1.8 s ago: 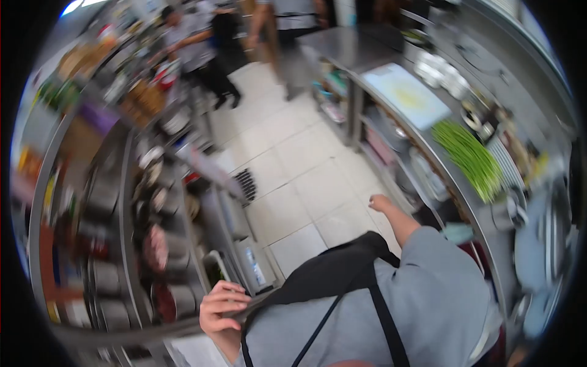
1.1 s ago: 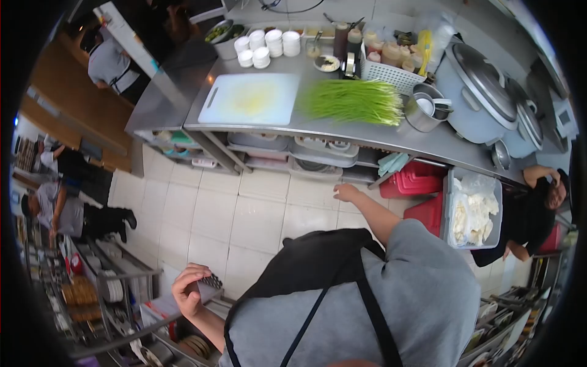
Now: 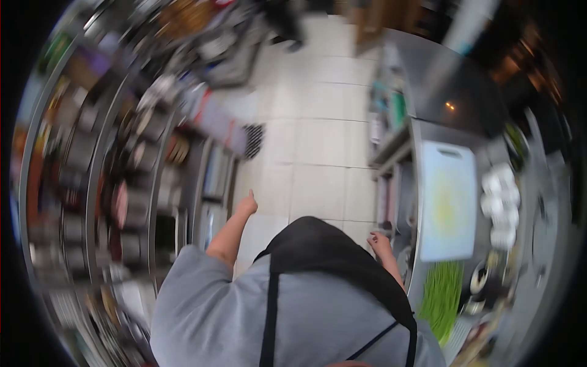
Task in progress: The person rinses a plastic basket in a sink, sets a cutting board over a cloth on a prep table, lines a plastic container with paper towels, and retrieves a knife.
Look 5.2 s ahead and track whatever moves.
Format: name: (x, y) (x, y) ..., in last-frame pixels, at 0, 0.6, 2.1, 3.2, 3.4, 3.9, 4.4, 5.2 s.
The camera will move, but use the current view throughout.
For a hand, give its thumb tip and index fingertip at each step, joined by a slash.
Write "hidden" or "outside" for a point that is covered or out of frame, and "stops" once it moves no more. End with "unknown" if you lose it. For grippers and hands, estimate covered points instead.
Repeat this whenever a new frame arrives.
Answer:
clear round plastic container: hidden (167, 180) (178, 169) (215, 78) (251, 54) (247, 55) (253, 14) (214, 7)
left hand: (251, 203)/(250, 188) (239, 285)/(233, 283) (169, 184)/(172, 185) (167, 118)/(190, 113) (186, 90)/(211, 90) (237, 54)/(237, 52) (245, 21)/(248, 20) (210, 10)/(208, 15)
right hand: (368, 240)/(372, 233) (338, 214)/(339, 208) (296, 196)/(299, 193) (238, 92)/(245, 75) (262, 70)/(266, 57) (268, 58)/(269, 49) (295, 14)/(297, 16) outside

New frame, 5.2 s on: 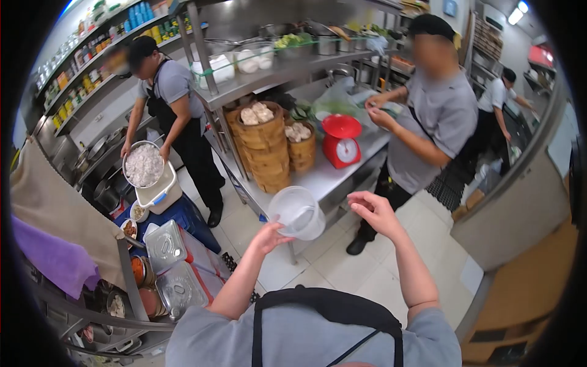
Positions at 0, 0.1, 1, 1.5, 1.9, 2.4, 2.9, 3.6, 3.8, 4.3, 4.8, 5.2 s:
clear round plastic container: (296, 214) (302, 200) (306, 165) stops
white paper towel: hidden hidden hidden hidden (215, 37) (261, 38) (272, 85) (290, 159) (309, 128) (304, 164) (307, 177) (309, 174)
left hand: (281, 224)/(279, 213) (289, 209)/(288, 204) (282, 194)/(279, 196) (265, 198)/(265, 198) (263, 193)/(263, 194) (269, 111)/(249, 96) (272, 101)/(270, 95) (255, 135)/(248, 134) (257, 151)/(251, 150) (300, 175)/(288, 169) stops
right hand: (355, 205)/(353, 198) (347, 176)/(344, 164) (208, 68)/(205, 68) (213, 72)/(211, 72) (225, 30)/(225, 30) (276, 29)/(269, 28) (276, 70)/(270, 71) (292, 140)/(287, 145) (319, 112)/(316, 114) (310, 178)/(311, 178) (311, 186)/(300, 187) (315, 176)/(311, 178)

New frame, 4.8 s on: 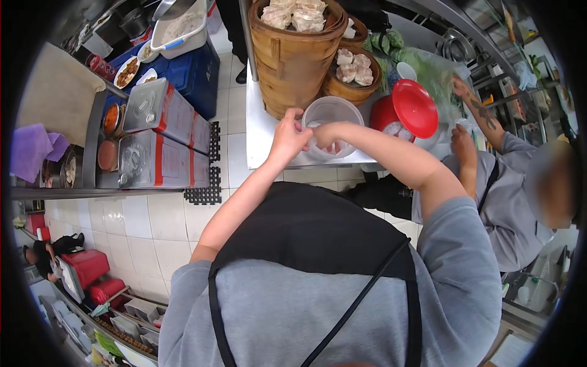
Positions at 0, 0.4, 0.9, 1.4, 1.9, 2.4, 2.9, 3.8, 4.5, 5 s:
white paper towel: hidden hidden hidden hidden hidden hidden outside (321, 72) (467, 114) (335, 106)
left hand: (308, 132)/(301, 113) (310, 128)/(301, 111) (302, 137)/(292, 119) (287, 135)/(285, 124) (294, 141)/(292, 130) (296, 140)/(293, 130) (292, 136)/(289, 129) (295, 70)/(301, 68) (313, 117)/(296, 104) (314, 133)/(304, 111)
right hand: (318, 148)/(308, 135) (329, 145)/(325, 142) outside outside outside outside unknown

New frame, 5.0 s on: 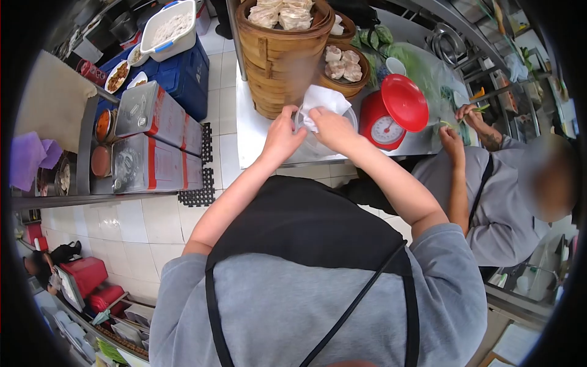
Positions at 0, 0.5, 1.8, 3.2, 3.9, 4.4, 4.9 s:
clear round plastic container: (326, 130) hidden hidden (326, 131) (325, 119) stops
white paper towel: (325, 104) (346, 129) (337, 107) (330, 110) (319, 110) stops
left hand: (304, 130)/(294, 109) (325, 118)/(317, 81) (320, 87)/(324, 84) (320, 100)/(331, 90) (307, 126)/(312, 122) (305, 130)/(310, 126) (306, 129)/(310, 128)
right hand: (314, 129)/(314, 117) (363, 102)/(361, 92) (368, 99)/(375, 64) (331, 128)/(322, 122) (320, 126)/(314, 121) (315, 133)/(311, 131) (316, 130)/(312, 131)

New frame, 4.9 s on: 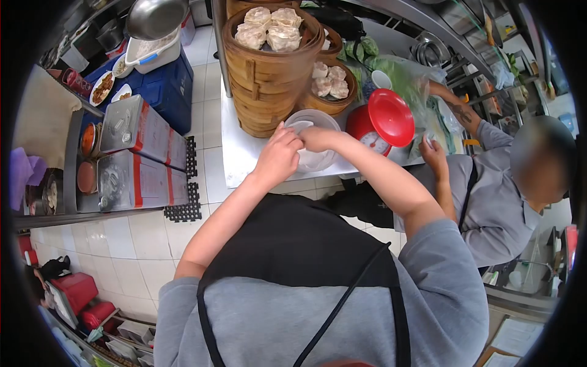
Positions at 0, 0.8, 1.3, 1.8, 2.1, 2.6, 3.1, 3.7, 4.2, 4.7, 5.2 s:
clear round plastic container: (312, 140) (311, 140) (311, 140) (314, 141) (312, 142) (313, 142) (319, 142) (311, 141) (279, 179) (250, 220) (237, 289)
white paper towel: (304, 131) (304, 152) (303, 150) (294, 155) (298, 155) (297, 154) (295, 142) (309, 145) (271, 179) (239, 207) (235, 284)
left hand: (294, 150)/(298, 149) (291, 146)/(295, 144) (289, 144)/(293, 138) (288, 143)/(293, 139) (288, 141)/(295, 138) (289, 140)/(296, 138) (292, 139)/(306, 126) (296, 152)/(287, 140) (259, 208)/(236, 174) (241, 254)/(206, 231) (230, 311)/(203, 295)
right hand: (303, 147)/(298, 149) (303, 142)/(287, 139) (296, 151)/(293, 152) (294, 147)/(291, 146) (317, 160)/(312, 155) (298, 155)/(291, 146) (302, 161)/(298, 155) (356, 147)/(355, 142) (277, 185)/(262, 183) (248, 227)/(225, 227) (226, 283)/(211, 277)

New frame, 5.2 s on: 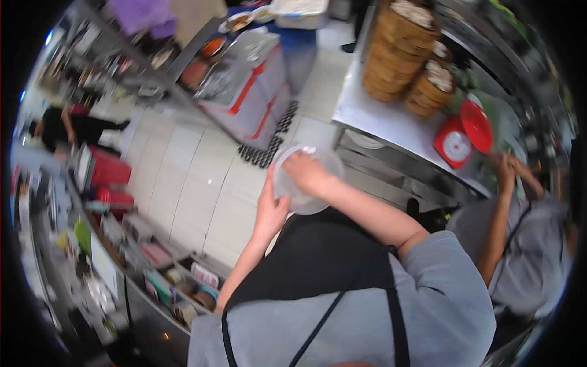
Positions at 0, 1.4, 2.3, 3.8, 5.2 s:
clear round plastic container: (307, 178) (313, 114) (300, 114) (123, 223) (111, 313)
white paper towel: (303, 181) (316, 109) (303, 109) (123, 224) (112, 311)
left hand: (283, 198)/(272, 166) (284, 118)/(293, 96) (271, 117)/(282, 95) (125, 233)/(125, 237) (110, 317)/(121, 319)
right hand: (296, 175)/(286, 162) (306, 127)/(313, 118) (291, 129)/(298, 117) (96, 198)/(97, 197) (78, 237)/(78, 237)

